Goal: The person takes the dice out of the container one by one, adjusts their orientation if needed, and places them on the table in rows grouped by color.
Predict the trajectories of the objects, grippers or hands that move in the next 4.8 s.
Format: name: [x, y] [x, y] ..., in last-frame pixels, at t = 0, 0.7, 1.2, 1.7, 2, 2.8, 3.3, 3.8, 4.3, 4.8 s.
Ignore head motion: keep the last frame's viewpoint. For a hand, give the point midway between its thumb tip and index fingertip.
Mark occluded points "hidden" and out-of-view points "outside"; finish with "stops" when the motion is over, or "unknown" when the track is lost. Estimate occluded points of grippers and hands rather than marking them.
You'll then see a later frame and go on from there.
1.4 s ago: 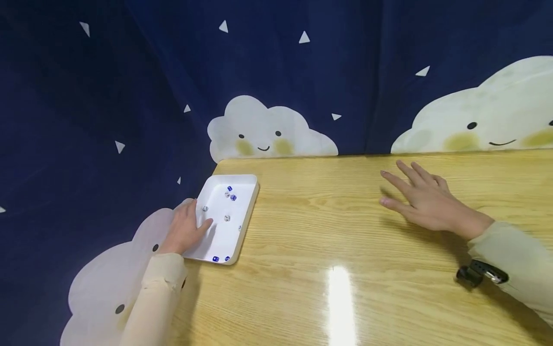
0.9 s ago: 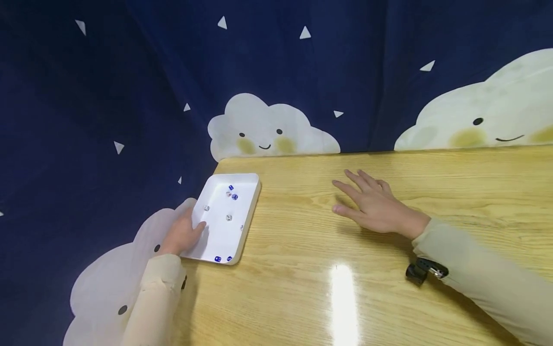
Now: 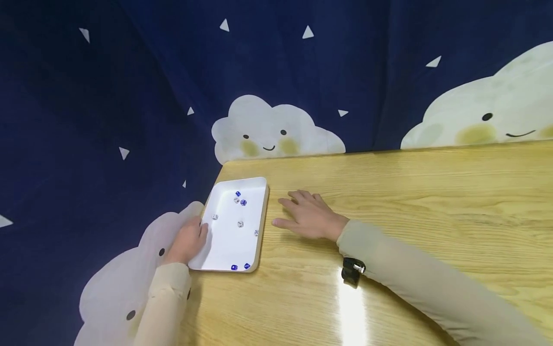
white rectangular tray: [231, 224] [233, 224] [235, 223] [248, 221] [264, 217] [292, 216] [316, 216] [338, 216] stops
white die: [257, 233] hidden hidden hidden hidden hidden hidden [369, 229] stops
white die: [240, 224] [241, 223] [244, 223] [258, 221] [272, 217] [301, 215] [324, 215] [345, 215] stops
white die: [237, 200] [238, 199] [239, 199] [252, 198] [265, 194] [292, 190] [314, 189] [333, 188] stops
left hand: [206, 226] [208, 226] [210, 226] [223, 225] [237, 220] [263, 216] [285, 216] [302, 216] [305, 217] [299, 198]
right hand: [279, 209] [261, 217] [267, 219] [283, 218] [299, 215] [332, 216] [357, 215] [380, 217] [381, 218] [381, 208]

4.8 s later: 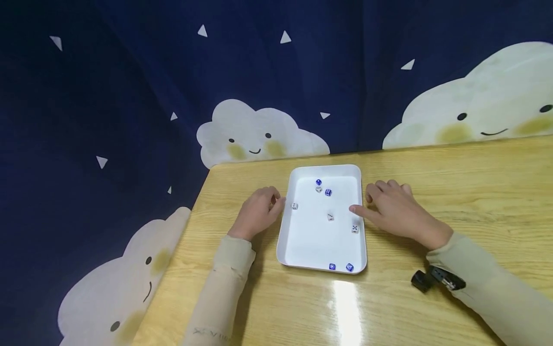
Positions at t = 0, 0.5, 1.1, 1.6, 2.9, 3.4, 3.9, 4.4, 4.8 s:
white die: [355, 229] [355, 229] [355, 229] [355, 229] hidden hidden [346, 226] [342, 217] [348, 206]
right hand: [363, 208] [355, 195] [344, 209] [349, 214] [353, 230] [351, 230] [342, 226] [340, 214] [345, 201]

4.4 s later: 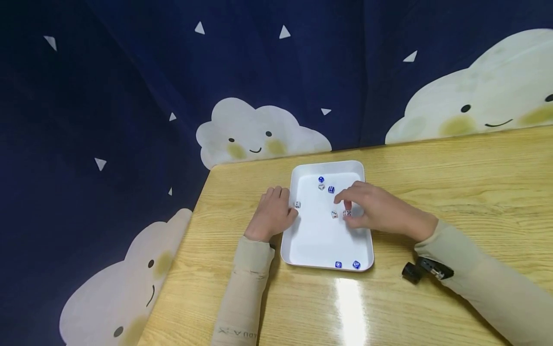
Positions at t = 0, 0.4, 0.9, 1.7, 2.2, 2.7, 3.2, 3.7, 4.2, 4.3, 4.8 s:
white die: [347, 214] [352, 203] [362, 188] [376, 180] [387, 178] stops
right hand: [344, 211] [349, 198] [363, 185] [377, 174] [387, 173] [388, 175] [387, 175] [381, 172] [372, 172] [370, 173] [356, 183]

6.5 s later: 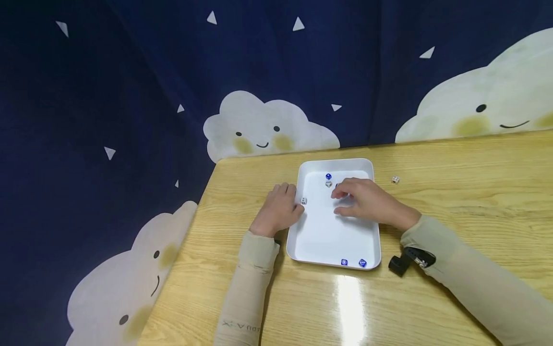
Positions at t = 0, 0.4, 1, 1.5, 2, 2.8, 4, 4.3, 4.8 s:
white die: [341, 212] [341, 212] [342, 210] [342, 211] [339, 211] [344, 203] [374, 177] [379, 174] [389, 171]
right hand: [337, 205] [338, 211] [341, 214] [341, 213] [341, 214] [344, 205] [374, 178] [378, 175] [389, 171]

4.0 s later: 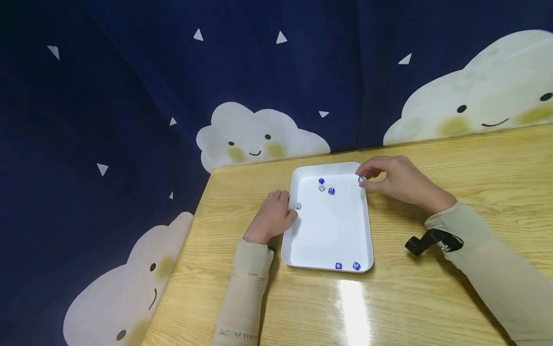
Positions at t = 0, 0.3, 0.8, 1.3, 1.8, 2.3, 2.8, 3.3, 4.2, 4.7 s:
white die: [362, 180] [367, 176] [377, 173] [384, 173] [389, 173] [393, 173] [394, 177] [394, 177] hidden hidden
right hand: [362, 180] [366, 177] [376, 173] [382, 174] [388, 174] [393, 174] [393, 177] [392, 179] [380, 172] [363, 178]

